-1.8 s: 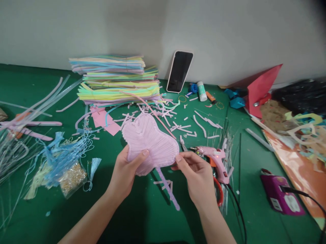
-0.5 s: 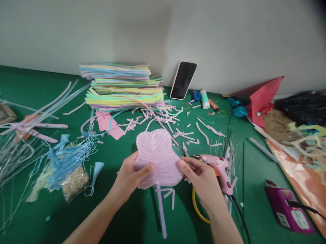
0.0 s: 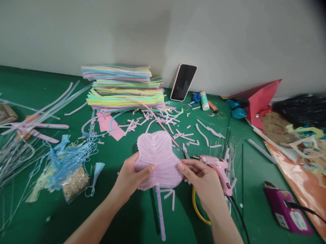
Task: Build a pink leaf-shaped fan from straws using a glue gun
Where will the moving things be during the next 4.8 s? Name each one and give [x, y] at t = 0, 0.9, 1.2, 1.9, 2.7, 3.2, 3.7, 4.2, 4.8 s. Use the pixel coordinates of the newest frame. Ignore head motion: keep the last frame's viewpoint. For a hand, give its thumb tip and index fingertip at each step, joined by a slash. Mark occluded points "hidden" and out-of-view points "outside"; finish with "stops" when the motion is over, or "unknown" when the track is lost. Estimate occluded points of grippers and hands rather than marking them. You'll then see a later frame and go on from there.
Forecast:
pink leaf-shaped fan: [157, 161] [155, 153] [146, 154] [146, 152] [145, 154] [150, 154] [157, 144] [146, 142] [135, 127]
scissors with yellow and red handles: [199, 186] [199, 186] [199, 186] [199, 186] [199, 186] [199, 186] [199, 186] [198, 191] [239, 201]
left hand: [157, 164]/[154, 157] [149, 155]/[147, 143] [147, 164]/[146, 161] [148, 170]/[143, 175] [145, 166]/[151, 170] [144, 163]/[151, 151] [159, 169]/[157, 176] [158, 164]/[156, 163] [156, 148]/[154, 145]
right hand: [178, 165]/[178, 164] [175, 177]/[172, 171] [165, 186]/[153, 175] [146, 181]/[146, 184] [168, 177]/[167, 173] [171, 178]/[170, 179] [165, 175]/[164, 176] [192, 180]/[191, 175] [214, 199]/[228, 187]

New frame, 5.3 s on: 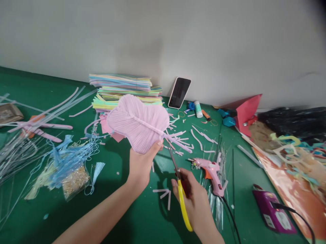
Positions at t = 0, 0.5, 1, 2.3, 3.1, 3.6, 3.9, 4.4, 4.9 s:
pink leaf-shaped fan: [140, 123] [142, 122] [144, 123] [149, 127] [149, 122] [146, 119] [147, 120] [147, 122] [147, 119]
scissors with yellow and red handles: [180, 182] [178, 176] [179, 174] [179, 173] [175, 168] [172, 171] [171, 171] [172, 172] [170, 176]
left hand: [161, 141]/[158, 140] [162, 140]/[159, 140] [162, 140]/[160, 141] [163, 143]/[159, 142] [163, 144]/[160, 145] [161, 142]/[158, 142] [161, 144]/[157, 144] [160, 144]/[158, 148] [161, 144]/[157, 150]
right hand: [172, 181]/[173, 173] [174, 177]/[174, 171] [176, 174]/[176, 169] [171, 171]/[177, 170] [166, 172]/[174, 166] [156, 186]/[171, 161] [160, 174]/[169, 162] [166, 166]/[170, 164] [163, 170]/[167, 177]

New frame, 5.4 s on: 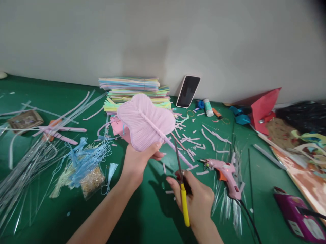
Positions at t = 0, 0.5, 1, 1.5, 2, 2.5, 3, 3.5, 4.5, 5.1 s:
pink leaf-shaped fan: [147, 122] [141, 126] [166, 139] [172, 137] [174, 138] [178, 138] [166, 140] [156, 132] [147, 133] [149, 134]
scissors with yellow and red handles: [182, 184] [188, 191] [186, 203] stops
left hand: [162, 142]/[160, 146] [149, 149]/[147, 146] [156, 164]/[134, 129] [160, 165]/[158, 151] [166, 161]/[157, 141] [167, 160]/[158, 145] [170, 161]/[167, 162] [163, 150]/[162, 154] [164, 150]/[157, 143] [165, 151]/[160, 147]
right hand: [171, 177]/[178, 180] [188, 199]/[190, 190] [171, 153]/[170, 160] [173, 158]/[169, 159] [177, 157]/[172, 160] [180, 154]/[177, 156] [185, 148]/[177, 158] [180, 165]/[176, 159] [169, 151]/[167, 150] [169, 149]/[166, 153]

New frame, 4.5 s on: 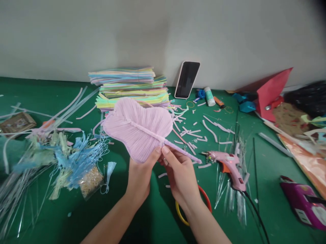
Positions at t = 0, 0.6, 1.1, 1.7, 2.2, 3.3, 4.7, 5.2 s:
pink leaf-shaped fan: [140, 129] [143, 130] [142, 130] [146, 130] [154, 130] [160, 131] [171, 135] [192, 142]
pink hot glue gun: [230, 163] [230, 163] [230, 163] [230, 163] [267, 176] [232, 165] [228, 159] [235, 160]
left hand: [160, 146]/[152, 139] [162, 147]/[157, 143] [160, 147]/[157, 146] [165, 149]/[160, 149] [176, 151]/[168, 149] [181, 156]/[173, 156] [181, 162]/[176, 160] [182, 171]/[165, 136]
right hand: [165, 147]/[163, 146] [165, 145]/[163, 149] [165, 148]/[163, 149] [222, 166]/[235, 168] [237, 170]/[247, 186] [221, 166]/[224, 156] [223, 163]/[229, 162] [208, 151]/[206, 153]

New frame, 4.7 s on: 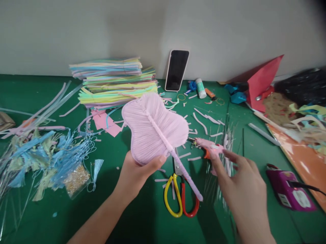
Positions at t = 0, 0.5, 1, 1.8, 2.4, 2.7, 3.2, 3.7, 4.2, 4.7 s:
pink leaf-shaped fan: [155, 129] [176, 135] [176, 130] [167, 124] [165, 125] [166, 124] [176, 126] [172, 128] [165, 131] [166, 130]
left hand: [164, 157]/[161, 154] [165, 165]/[145, 130] [164, 160]/[157, 142] [158, 152]/[147, 137] [157, 150]/[147, 137] [162, 155]/[148, 136] unknown
right hand: [209, 155]/[216, 154] [191, 144]/[190, 146] [189, 149]/[187, 147] [171, 152]/[173, 144] [169, 152]/[171, 142] [171, 150]/[174, 140] [178, 146]/[182, 139] [176, 148]/[179, 138] [167, 155]/[171, 142] [169, 154]/[171, 142]

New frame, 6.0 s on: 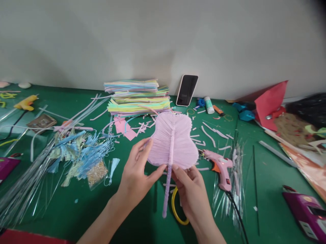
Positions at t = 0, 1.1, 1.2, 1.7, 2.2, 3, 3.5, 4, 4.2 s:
pink leaf-shaped fan: [172, 142] [162, 168] [161, 172] [165, 174] [167, 174] [151, 200] [148, 202] [149, 204] [147, 204]
left hand: [161, 162]/[157, 140] [151, 191]/[142, 168] [150, 195]/[141, 172] [154, 199]/[146, 178] [154, 204]/[147, 184] [141, 163]/[142, 165] [143, 165]/[144, 163] [141, 166]/[142, 164] [141, 167]/[142, 165]
right hand: [175, 163]/[176, 156] [165, 196]/[167, 181] [164, 202]/[167, 185] [163, 203]/[169, 180] [165, 203]/[170, 181] [150, 227]/[159, 202] [144, 230]/[154, 207] [143, 236]/[146, 230] [145, 232]/[146, 225]

